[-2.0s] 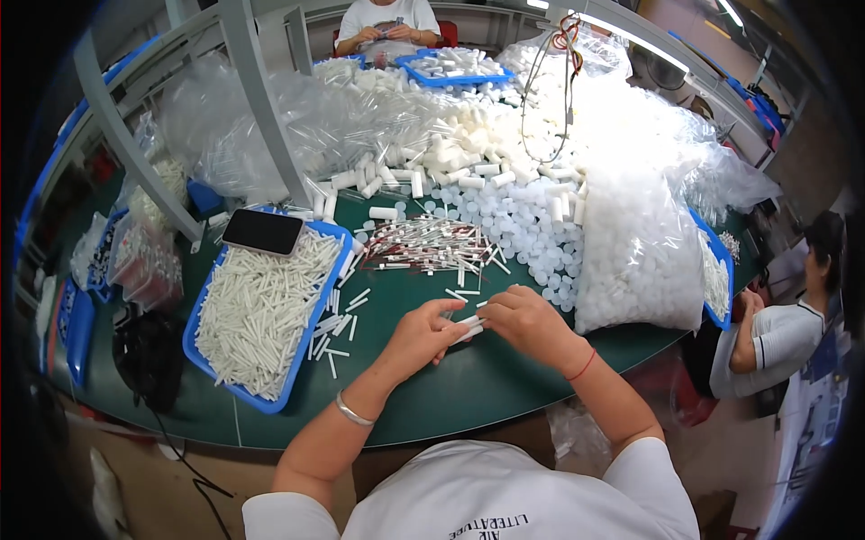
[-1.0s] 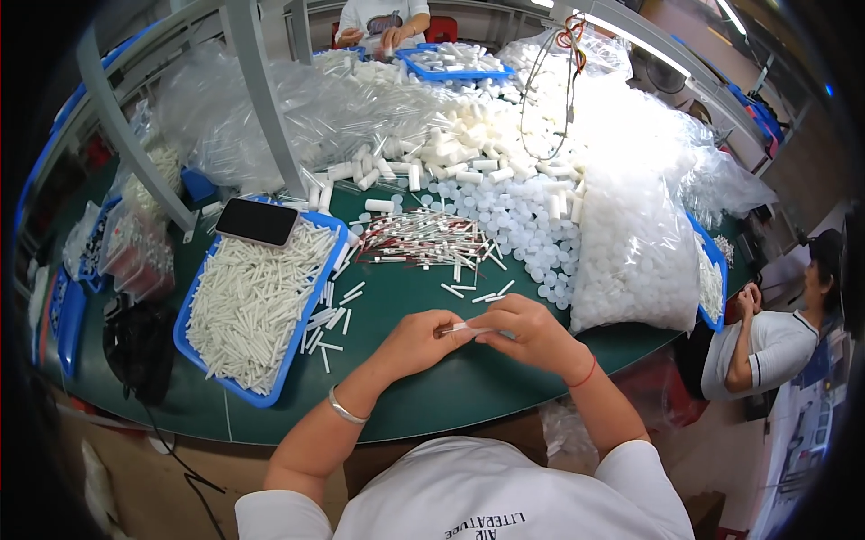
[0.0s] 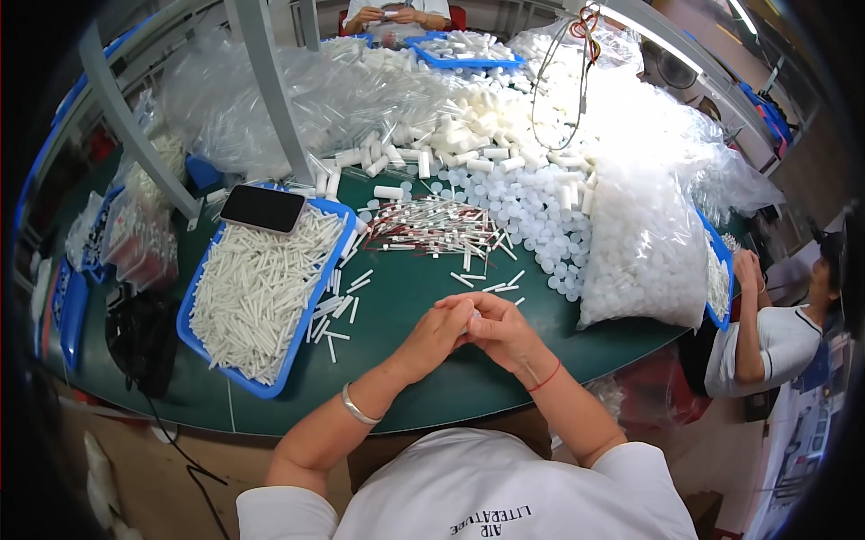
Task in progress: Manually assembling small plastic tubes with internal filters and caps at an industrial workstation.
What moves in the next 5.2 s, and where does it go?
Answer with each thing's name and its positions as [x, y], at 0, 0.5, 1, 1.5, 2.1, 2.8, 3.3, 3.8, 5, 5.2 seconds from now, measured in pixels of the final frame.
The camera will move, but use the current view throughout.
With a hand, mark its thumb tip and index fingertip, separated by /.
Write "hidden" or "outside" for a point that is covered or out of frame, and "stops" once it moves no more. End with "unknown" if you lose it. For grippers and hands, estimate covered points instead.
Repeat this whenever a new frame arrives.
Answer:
white cylindrical tube assembly: [473, 317] [469, 329] [479, 337] [577, 411] hidden hidden hidden hidden hidden hidden
heap of white cylindrical tubes: [481, 121] [481, 121] [481, 121] [481, 121] [481, 121] [474, 135] [446, 151] [465, 145] [441, 149] [409, 143]
left hand: [466, 300]/[473, 332] [469, 302]/[474, 336] [479, 297]/[494, 339] [557, 375]/[559, 391] [507, 340]/[515, 318] [515, 340]/[521, 324] [512, 339]/[521, 322] [517, 338]/[529, 324] [516, 332]/[524, 319] [511, 330]/[518, 317]
right hand: [472, 319]/[446, 302] [484, 311]/[453, 302] [481, 371]/[498, 310] [566, 429]/[588, 394] [558, 306]/[570, 273] [470, 83]/[473, 82] [419, 109]/[414, 99] [500, 81]/[507, 76] [436, 102]/[444, 94] [424, 134]/[426, 136]

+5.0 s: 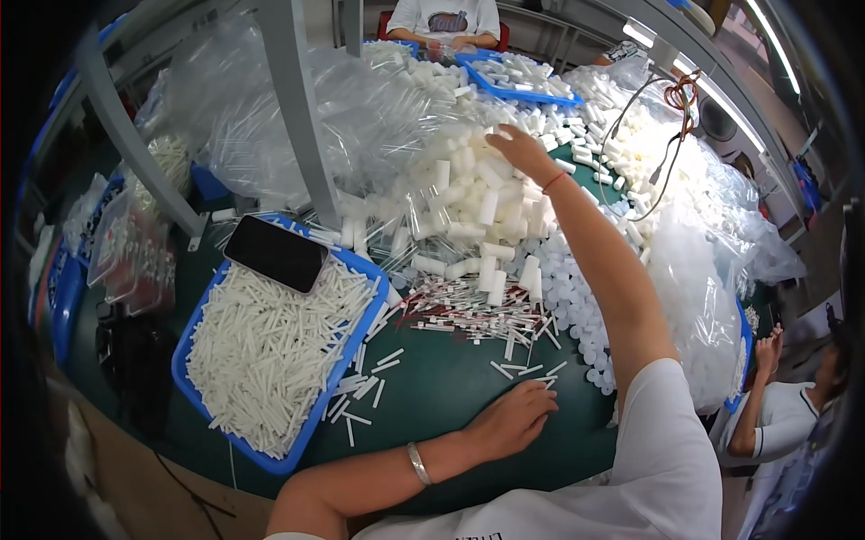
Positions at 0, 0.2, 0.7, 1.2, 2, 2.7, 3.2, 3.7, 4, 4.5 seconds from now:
heap of white cylindrical tubes: [476, 196] [450, 200] [463, 204] [463, 204] [463, 204] [472, 201] [452, 211] [446, 211] [440, 215] [465, 213]
pile of small red-wired cores: [476, 309] [476, 309] [433, 306] [429, 310] [456, 377] [474, 363] stops
left hand: [539, 419]/[549, 407] [533, 416]/[543, 405] [539, 415]/[548, 403] [539, 414]/[548, 404] [536, 418]/[547, 403] [528, 416]/[537, 403] [525, 417]/[536, 404] [527, 420]/[538, 407] [522, 418]/[533, 403] [528, 426]/[538, 409]
right hand: [478, 143]/[486, 131] [471, 193]/[471, 192] [440, 279]/[439, 268] [431, 280]/[436, 269] [445, 330]/[443, 318] [494, 167]/[494, 160] [493, 153]/[505, 154] [506, 176]/[514, 192] [463, 156]/[472, 175] [554, 155]/[555, 145]

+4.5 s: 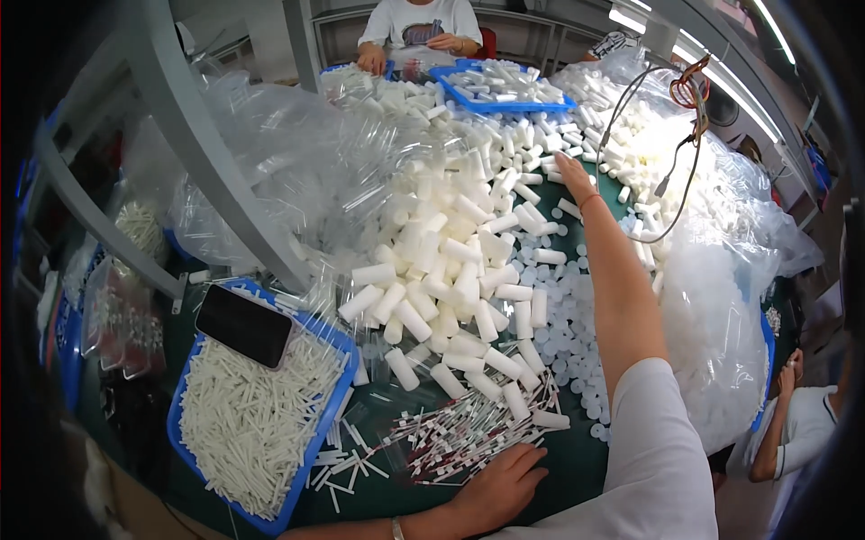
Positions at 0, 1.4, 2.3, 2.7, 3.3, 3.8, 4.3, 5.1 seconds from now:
pile of small red-wired cores: [473, 429] [466, 415] [441, 440] stops
small red-wired core: hidden hidden hidden [497, 373] [634, 359] [592, 445] stops
left hand: [529, 480]/[540, 463] [463, 422]/[460, 386] [521, 473]/[526, 447] [537, 482]/[543, 462] [580, 472]/[590, 454] [541, 458]/[541, 435] [532, 432]/[527, 424] [558, 459]/[561, 444]
right hand: [553, 168]/[552, 157] [506, 376]/[518, 377] [520, 336]/[540, 326] [505, 371]/[504, 368] [644, 357]/[635, 342] [606, 428]/[596, 419] [601, 429]/[589, 419] [614, 438]/[602, 428]

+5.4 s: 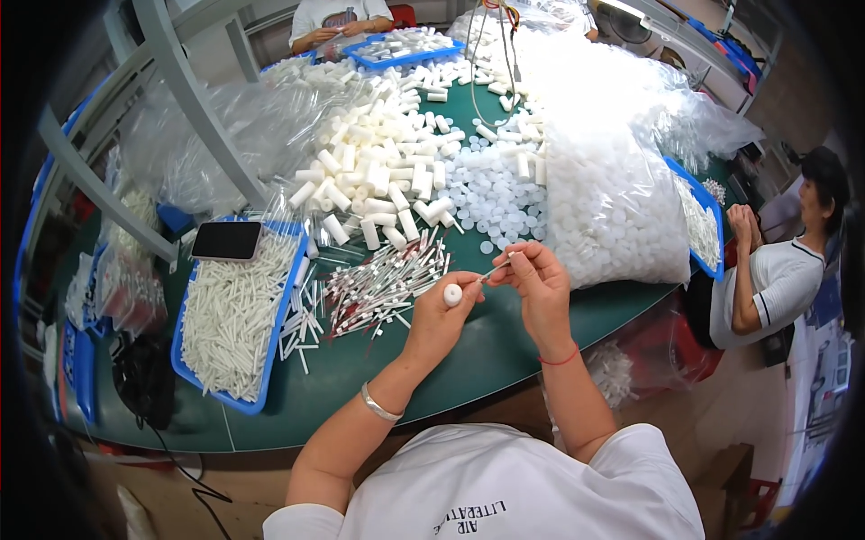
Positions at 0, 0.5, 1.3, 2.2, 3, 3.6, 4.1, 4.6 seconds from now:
white cylindrical tube: [453, 294] [446, 295] [502, 249] [440, 279] [415, 296] [396, 293] [359, 314] [364, 321]
small red-wired core: [499, 266] [481, 281] hidden hidden hidden hidden hidden hidden
thin white sleeve: [484, 277] [478, 282] [527, 292] [521, 289] [497, 288] [479, 266] [455, 281] [459, 294]
translucent round cap: hidden hidden hidden [475, 277] [472, 288] [473, 275] [455, 281] [450, 295]
left hand: [476, 287]/[478, 283] [478, 290]/[476, 285] [476, 256]/[484, 238] [470, 280]/[475, 268] [470, 295]/[470, 282] [442, 298]/[443, 287] [439, 297]/[452, 286] [438, 302]/[449, 295]
right hand: [519, 254]/[507, 248] [490, 282]/[487, 279] [527, 278]/[522, 267] [508, 290]/[508, 281] [481, 292]/[487, 292] [474, 279]/[477, 276] [456, 291]/[458, 284] [473, 297]/[468, 290]

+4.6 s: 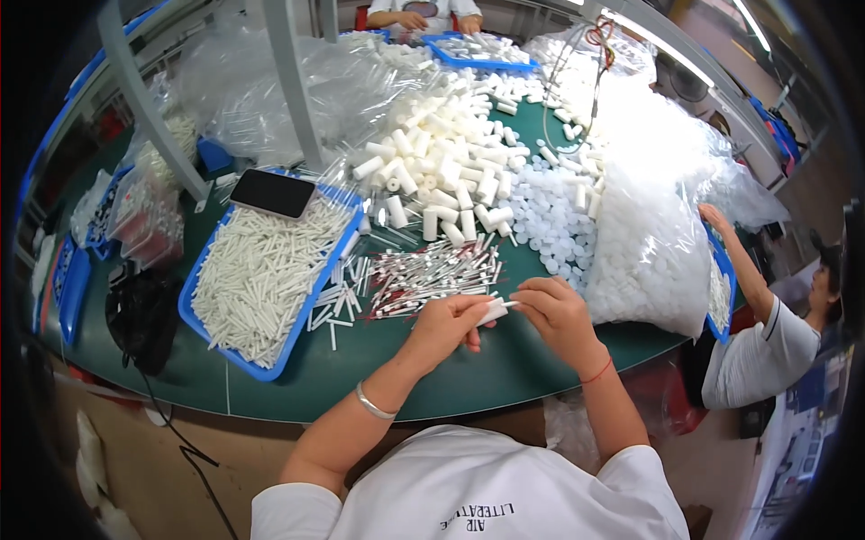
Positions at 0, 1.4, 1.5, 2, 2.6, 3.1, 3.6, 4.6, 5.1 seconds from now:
white cylindrical tube: [492, 312] [487, 302] [492, 317] [478, 362] [505, 366] [503, 380] [517, 373] hidden hidden
translucent round cap: [499, 302] [473, 298] [478, 314] hidden hidden hidden hidden hidden hidden
left hand: [487, 306]/[495, 302] [466, 315]/[468, 291] [473, 327]/[471, 305] [498, 360]/[490, 353] [511, 338]/[513, 362] [511, 356]/[509, 382] [522, 338]/[526, 373] [473, 337]/[474, 324] [452, 327]/[456, 317]
right hand: [521, 309]/[519, 301] [496, 313]/[497, 291] [500, 327]/[500, 304] [496, 371]/[491, 348] [522, 356]/[509, 338] [520, 370]/[492, 342] [535, 356]/[515, 326] [556, 456]/[572, 441] [506, 292]/[507, 285]

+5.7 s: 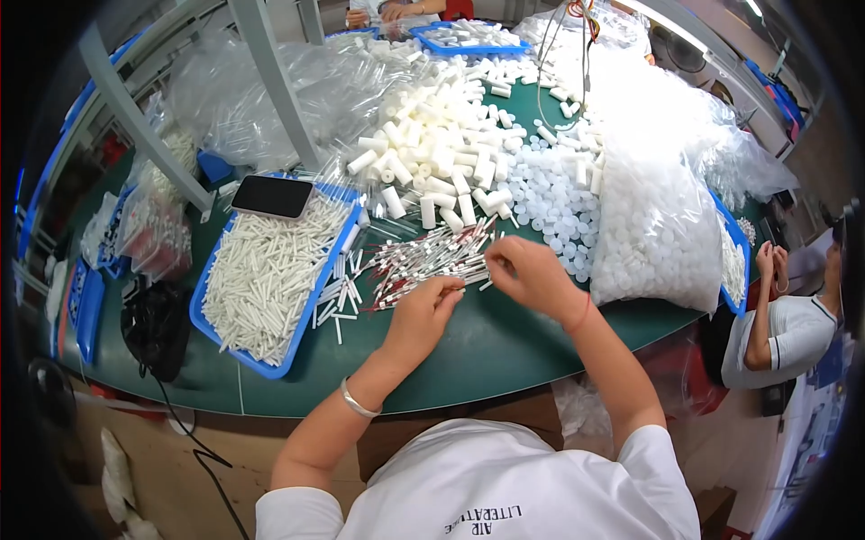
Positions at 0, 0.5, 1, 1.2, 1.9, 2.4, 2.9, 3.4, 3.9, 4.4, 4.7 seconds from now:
small red-wired core: [484, 256] [479, 304] [499, 311] [531, 300] [555, 273] [533, 284] [526, 296] hidden hidden hidden hidden
thin white sleeve: hidden [459, 307] [494, 311] [513, 298] [582, 279] [564, 291] [548, 297] [564, 266] [559, 256] [507, 278] [495, 305]
translucent round cap: hidden hidden hidden hidden [526, 266] [507, 281] [516, 294] [541, 266] [555, 263] hidden hidden
white cylindrical tube: hidden hidden hidden hidden hidden hidden hidden [500, 193] [515, 211] [495, 294] [478, 313]
left hand: [459, 296]/[458, 287] [465, 308]/[465, 300] [489, 311]/[488, 302] [514, 259]/[515, 247] [529, 277]/[527, 256] [507, 289]/[511, 267] [512, 301]/[515, 283] [526, 259]/[523, 237] [509, 219]/[503, 213] [500, 304]/[503, 291] [478, 308]/[491, 299]
right hand: [492, 266]/[495, 261] [499, 305]/[495, 299] [502, 317]/[497, 292] [528, 307]/[528, 295] [564, 282]/[564, 271] [544, 294]/[549, 282] [528, 300]/[528, 290] [551, 267]/[545, 259] [559, 259]/[554, 252] [512, 286]/[512, 275] [506, 304]/[503, 294]

